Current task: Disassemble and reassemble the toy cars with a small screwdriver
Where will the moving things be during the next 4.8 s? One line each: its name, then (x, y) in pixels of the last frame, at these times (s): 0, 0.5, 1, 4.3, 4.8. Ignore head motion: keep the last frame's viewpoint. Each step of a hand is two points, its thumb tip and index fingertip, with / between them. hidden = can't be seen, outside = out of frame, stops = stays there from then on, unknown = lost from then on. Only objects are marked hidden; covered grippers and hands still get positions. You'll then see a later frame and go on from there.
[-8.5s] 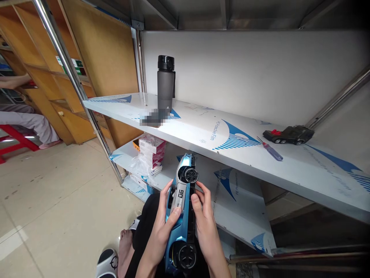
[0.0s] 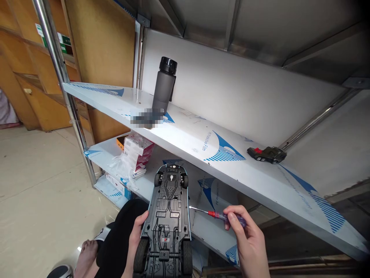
small screwdriver with purple and red handle: (220, 216) (219, 217) (219, 219) (200, 235) (199, 235)
right hand: (228, 212)/(222, 218) (227, 214)/(223, 219) (226, 218)/(223, 223) (207, 227)/(207, 238) (206, 222)/(206, 235)

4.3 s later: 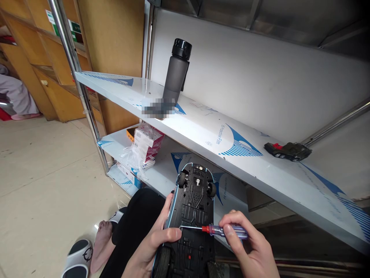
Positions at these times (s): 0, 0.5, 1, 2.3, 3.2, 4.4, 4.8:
blue toy car with black chassis: hidden hidden (194, 224) (187, 218) hidden (180, 219) (177, 217)
small screwdriver with purple and red handle: (215, 230) (214, 230) (214, 227) (247, 236) (239, 227) (229, 224) (225, 219)
right hand: (224, 223)/(222, 233) (222, 218)/(221, 230) (221, 216)/(220, 229) (252, 236)/(252, 243) (249, 226)/(243, 222) (240, 224)/(230, 220) (240, 220)/(228, 212)

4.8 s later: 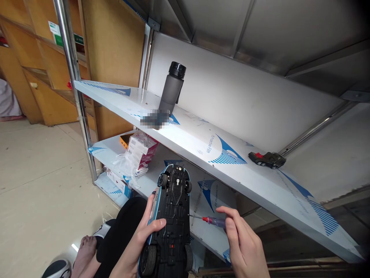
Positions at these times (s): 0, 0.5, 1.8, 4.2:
right hand: (226, 221)/(217, 214) (227, 224)/(217, 217) (224, 224)/(220, 224) (222, 220)/(217, 215)

